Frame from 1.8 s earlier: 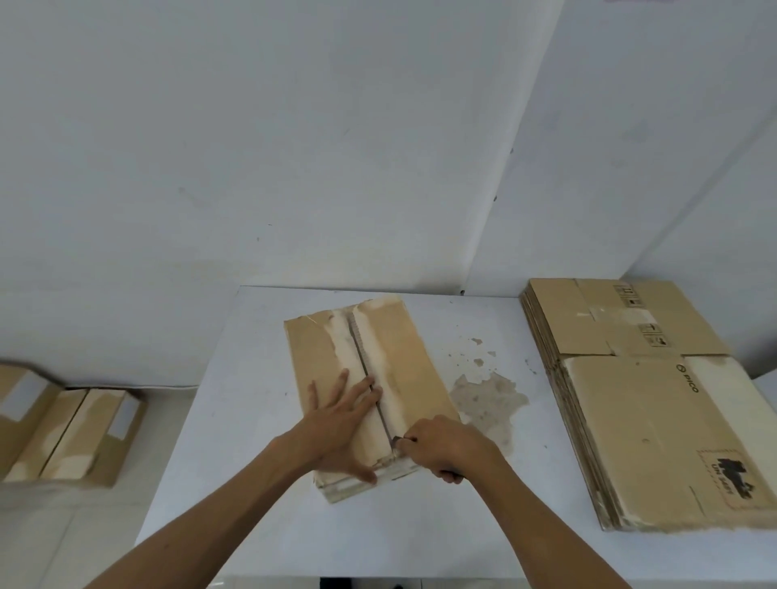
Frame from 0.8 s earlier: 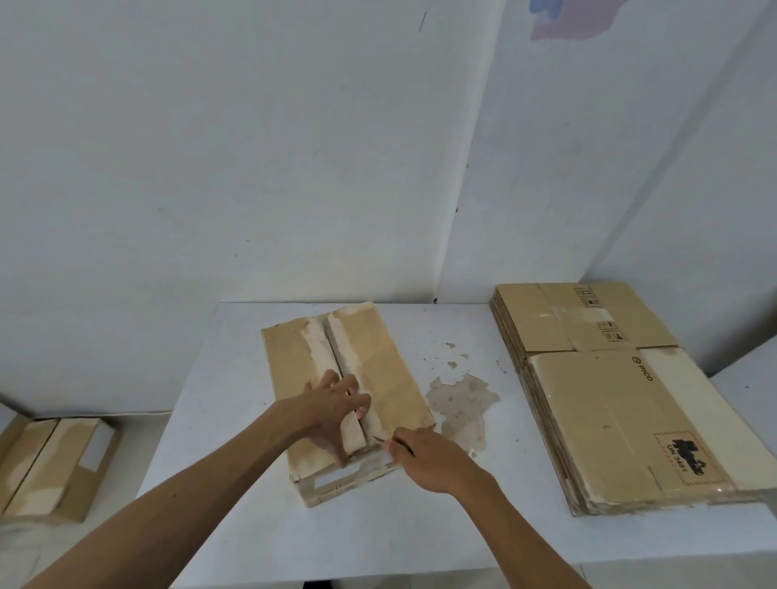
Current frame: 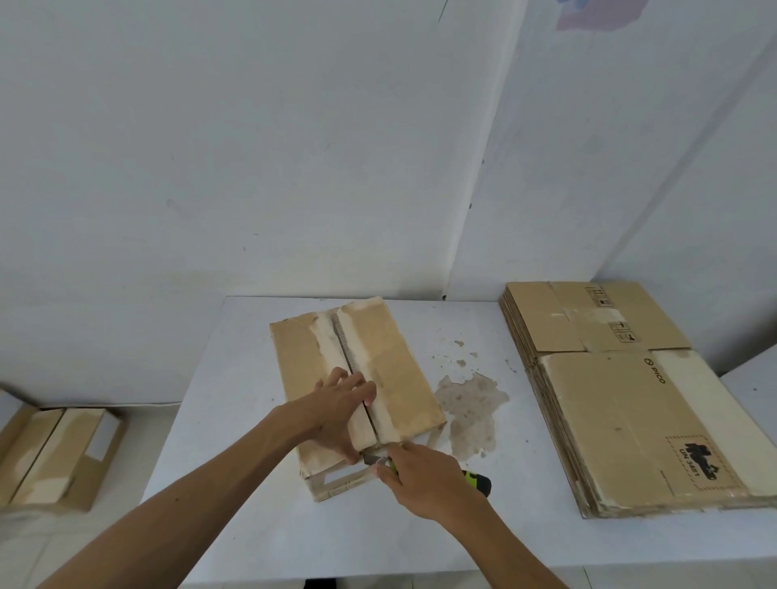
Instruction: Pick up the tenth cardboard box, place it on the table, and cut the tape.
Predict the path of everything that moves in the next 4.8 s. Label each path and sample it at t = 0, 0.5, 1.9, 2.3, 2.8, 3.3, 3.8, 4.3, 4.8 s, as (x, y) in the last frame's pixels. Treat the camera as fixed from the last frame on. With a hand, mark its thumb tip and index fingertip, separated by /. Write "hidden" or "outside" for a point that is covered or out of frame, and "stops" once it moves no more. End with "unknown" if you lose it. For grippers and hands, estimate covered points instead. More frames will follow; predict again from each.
brown cardboard box with torn tape marks: (356, 389) (357, 388) (365, 385) (366, 382) (363, 379) (359, 403) (334, 413) (304, 418) (276, 402)
black and green utility knife: (442, 475) (447, 476) (465, 467) (475, 470) (488, 460) (458, 419) (398, 391) (386, 373) (403, 367)
left hand: (357, 465)/(367, 409) (360, 465)/(368, 408) (381, 456)/(379, 407) (387, 448)/(382, 401) (383, 451)/(382, 405) (394, 419)/(370, 425) (340, 398)/(325, 367) (328, 364)/(293, 313) (321, 376)/(313, 305)
right hand: (378, 461)/(391, 456) (378, 451)/(398, 453) (400, 442)/(416, 441) (407, 438)/(425, 441) (416, 429)/(431, 432) (427, 401)/(445, 428) (370, 397)/(399, 388) (359, 368)/(390, 362) (337, 363)/(357, 352)

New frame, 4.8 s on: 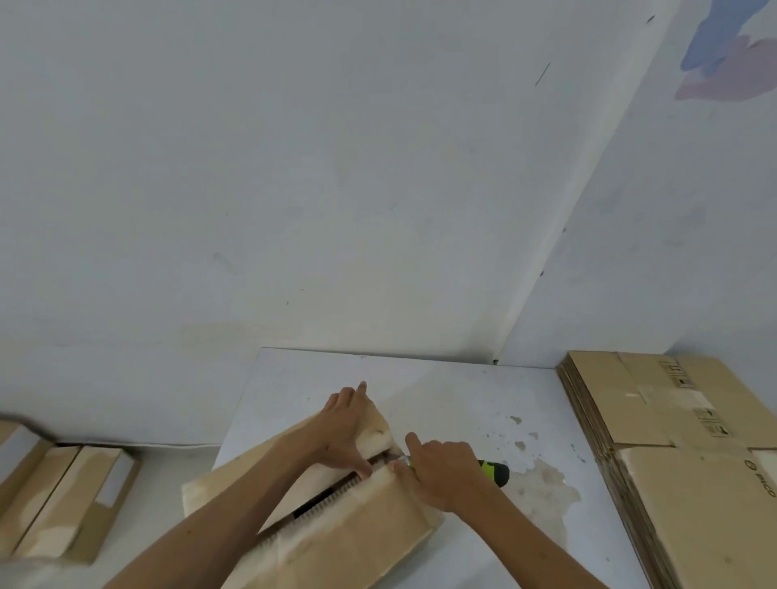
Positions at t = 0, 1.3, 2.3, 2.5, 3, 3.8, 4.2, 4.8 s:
brown cardboard box with torn tape marks: (322, 504) (312, 483) (320, 513) (320, 512) (323, 476) (336, 457) (357, 433) (365, 427)
black and green utility knife: (471, 469) (444, 471) (454, 475) (457, 476) (494, 458) (453, 464) (470, 469) (502, 521)
left hand: (373, 473)/(365, 380) (314, 392)/(328, 371) (392, 500)/(385, 488) (391, 494)/(389, 484) (371, 401)/(368, 400) (355, 480)/(348, 491) (398, 434)/(400, 455) (408, 429)/(408, 445)
right hand: (394, 459)/(413, 441) (403, 493)/(431, 482) (414, 465)/(421, 475) (418, 474)/(431, 483) (439, 413)/(458, 431) (403, 449)/(421, 432) (445, 450)/(457, 467) (425, 503)/(445, 507)

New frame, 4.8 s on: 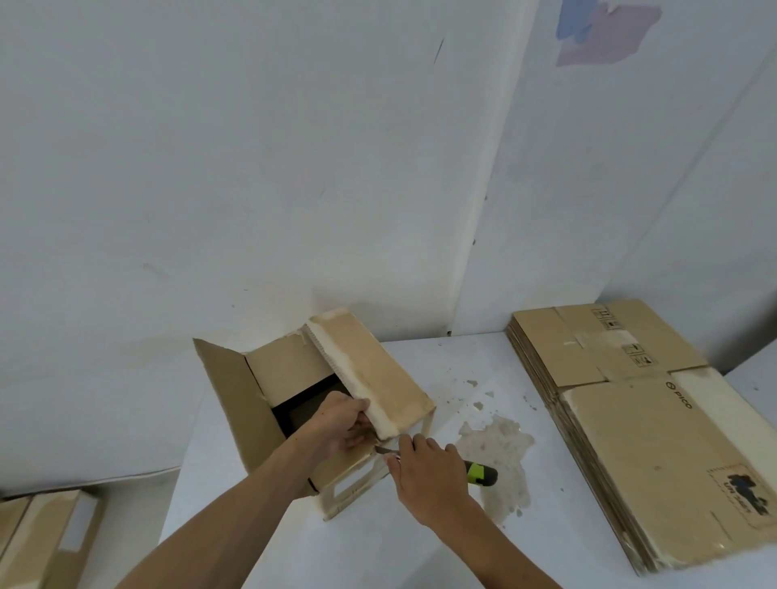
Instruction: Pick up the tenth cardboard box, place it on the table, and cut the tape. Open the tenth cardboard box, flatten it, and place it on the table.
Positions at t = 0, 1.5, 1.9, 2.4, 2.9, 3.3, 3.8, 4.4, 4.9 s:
brown cardboard box with torn tape marks: (323, 410) (316, 415) (303, 408) (311, 418) (314, 415) (304, 421) (312, 432) (336, 461) (335, 452)
black and green utility knife: (454, 469) (475, 447) (478, 507) (462, 495) (449, 492) stops
left hand: (366, 405)/(365, 420) (367, 395)/(376, 396) (344, 369)/(339, 375) (368, 391)/(355, 404) (376, 423)/(362, 418) (369, 447)/(355, 399) (351, 465)/(331, 486) (324, 525)/(318, 517) (324, 529)/(318, 511)
right hand: (389, 471)/(408, 470) (410, 422)/(431, 423) (442, 497)/(452, 489) (461, 479)/(460, 461) (375, 347)/(394, 340) (348, 381)/(374, 330) (395, 406)/(380, 382) (346, 412)/(339, 361) (351, 402)/(347, 358)

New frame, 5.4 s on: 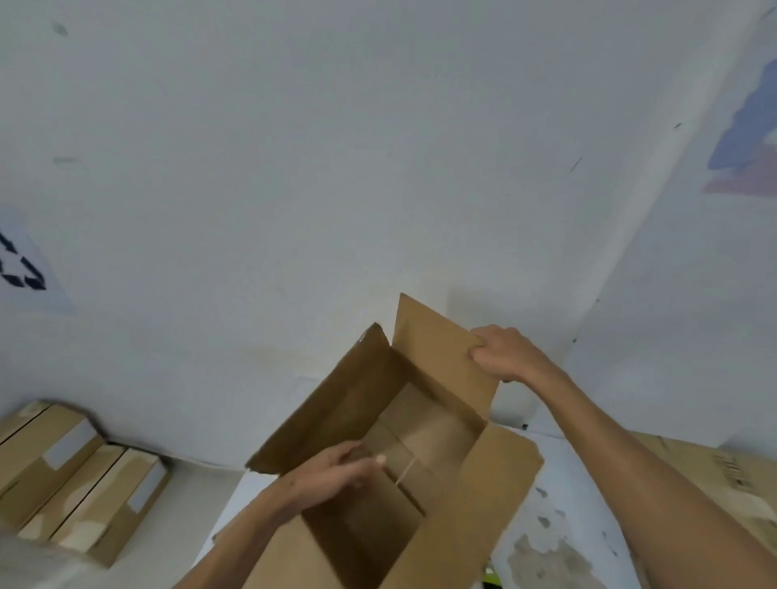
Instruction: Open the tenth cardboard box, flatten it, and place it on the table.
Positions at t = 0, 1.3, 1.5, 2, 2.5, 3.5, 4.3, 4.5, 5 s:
brown cardboard box with torn tape marks: (388, 461) (369, 423) (360, 424) (360, 436) (358, 436) (396, 397) (453, 386) (489, 361) (590, 432)
left hand: (387, 458)/(371, 440) (317, 388)/(269, 371) (353, 391)/(280, 331) (386, 409)/(388, 396) (396, 447)/(403, 415) (340, 346)/(316, 306) (478, 293)/(474, 295) (487, 271)/(481, 276) (504, 288)/(507, 300)
right hand: (476, 354)/(469, 361) (407, 428)/(425, 456) (423, 439)/(434, 430) (451, 446)/(409, 477) (465, 352)/(438, 374) (500, 394)/(496, 369) (503, 440)/(512, 449) (551, 428)/(548, 421) (766, 413)/(743, 443)

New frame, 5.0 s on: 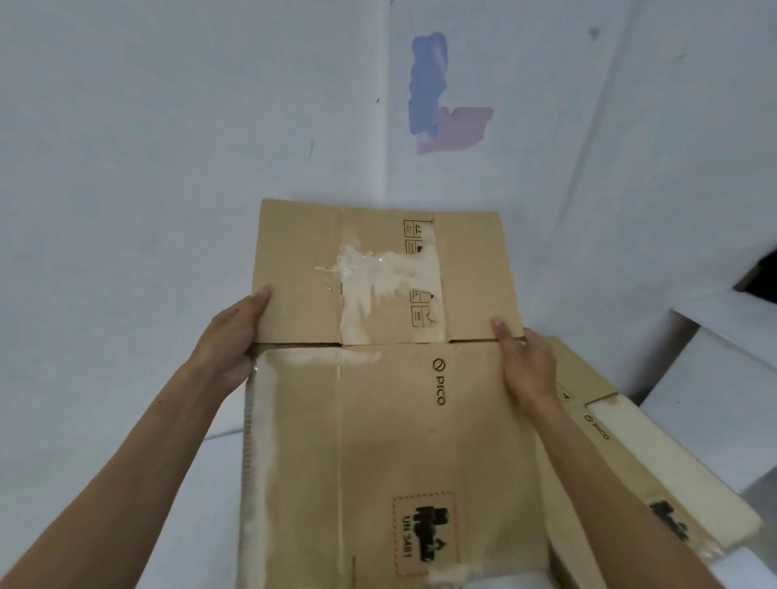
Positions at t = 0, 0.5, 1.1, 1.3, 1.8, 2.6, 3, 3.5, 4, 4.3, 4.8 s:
brown cardboard box with torn tape marks: (391, 389) (565, 413) (582, 442) (582, 438) (573, 437) (585, 438) (585, 445) (579, 441) (583, 444) (583, 440) (570, 430)
left hand: (272, 288)/(285, 296) (471, 393)/(466, 392) (511, 456)/(491, 445) (515, 450)/(492, 444) (514, 445)/(487, 437) (574, 463)/(516, 440) (573, 469)/(514, 441) (601, 498)/(564, 461) (599, 491)/(564, 467) (563, 433)/(522, 390) (556, 437)/(513, 389)
right hand: (498, 317)/(496, 344) (604, 325)/(614, 350) (618, 407)/(615, 392) (615, 397)/(614, 374) (607, 400)/(617, 381) (570, 440)/(573, 411) (589, 470)/(591, 436) (611, 484)/(602, 455) (591, 450)/(583, 423) (545, 406)/(545, 370) (538, 408)/(535, 375)

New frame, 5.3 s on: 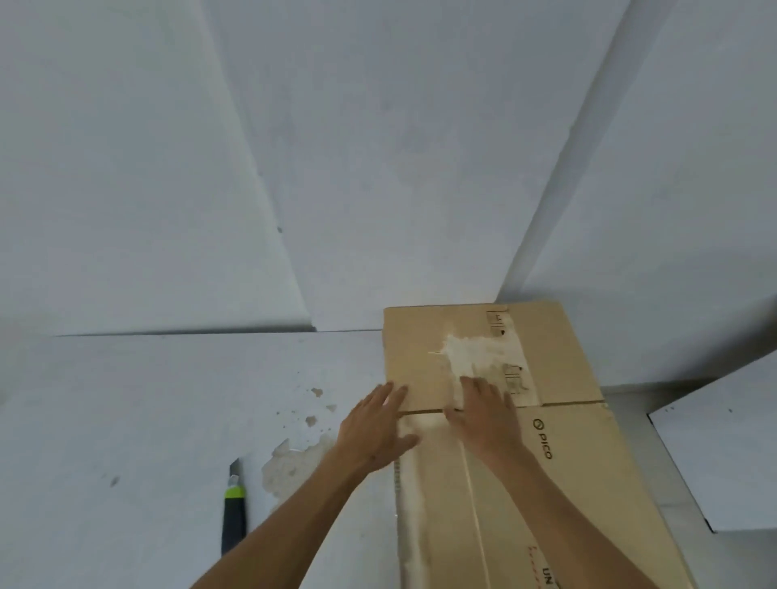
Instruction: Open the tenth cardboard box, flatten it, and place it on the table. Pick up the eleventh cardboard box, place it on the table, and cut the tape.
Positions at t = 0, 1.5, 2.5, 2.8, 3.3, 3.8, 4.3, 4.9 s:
left hand: (419, 431)/(402, 380) outside outside outside outside outside outside outside
right hand: (447, 405)/(462, 380) outside outside outside outside outside outside outside

